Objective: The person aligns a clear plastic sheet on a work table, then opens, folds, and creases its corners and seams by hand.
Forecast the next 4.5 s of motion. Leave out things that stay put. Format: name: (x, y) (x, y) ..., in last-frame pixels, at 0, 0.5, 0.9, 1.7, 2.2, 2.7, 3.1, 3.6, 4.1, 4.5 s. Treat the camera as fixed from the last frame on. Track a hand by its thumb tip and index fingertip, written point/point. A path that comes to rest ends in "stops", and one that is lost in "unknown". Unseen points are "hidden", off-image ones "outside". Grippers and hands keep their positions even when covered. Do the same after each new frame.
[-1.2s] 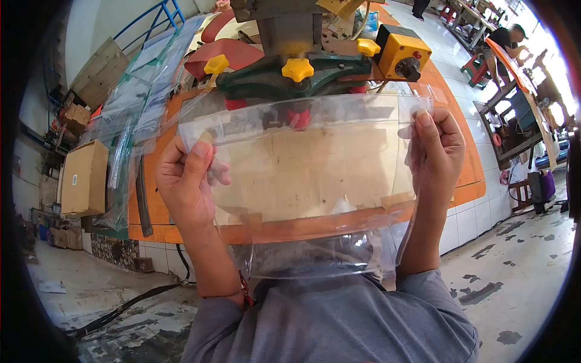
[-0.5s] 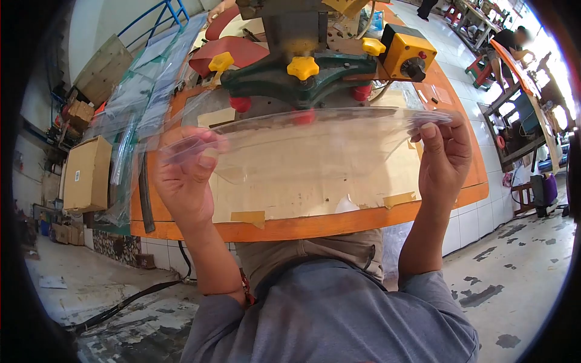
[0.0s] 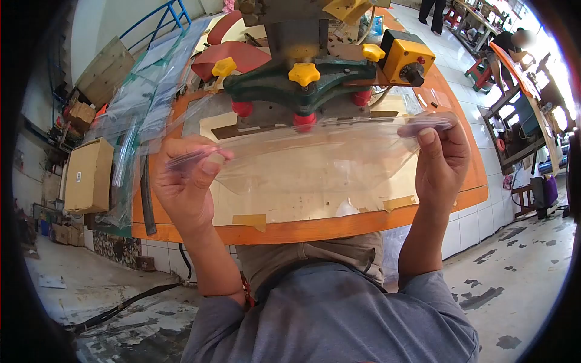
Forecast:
clear plastic sheet: (309, 159) (314, 157) (312, 159) (327, 167) (340, 176) (340, 176) (335, 176) (312, 169) (307, 166) (318, 169)
left hand: (214, 167)/(202, 148) (206, 158)/(205, 151) (200, 161)/(180, 136) (297, 162)/(304, 128) (330, 170)/(323, 156) (330, 166)/(322, 152) (315, 165)/(324, 154) (224, 149)/(206, 142) (211, 151)/(195, 144) (233, 158)/(227, 141)
right hand: (421, 132)/(424, 120) (426, 129)/(426, 130) (427, 141)/(430, 117) (385, 152)/(400, 137) (378, 167)/(394, 146) (379, 167)/(393, 146) (378, 168)/(393, 143) (391, 152)/(408, 136) (403, 132)/(413, 121) (396, 136)/(407, 124)

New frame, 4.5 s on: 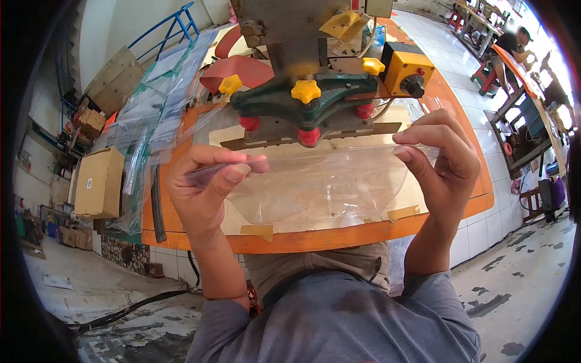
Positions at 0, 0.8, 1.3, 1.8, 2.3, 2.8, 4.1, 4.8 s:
clear plastic sheet: (318, 184) (325, 191) (325, 193) (311, 192) (306, 195) (311, 191) (302, 178) (299, 177)
left hand: (239, 174)/(234, 158) (316, 162)/(308, 150) (314, 170)/(309, 159) (277, 164)/(261, 158) (268, 168)/(252, 160) (250, 168)/(233, 164) (201, 173)/(194, 161) (203, 171)/(207, 149)
right hand: (393, 151)/(403, 138) (370, 162)/(378, 144) (350, 169)/(361, 151) (354, 163)/(372, 150) (351, 173)/(368, 154) (371, 162)/(395, 149) (407, 125)/(405, 121) (420, 118)/(412, 118)

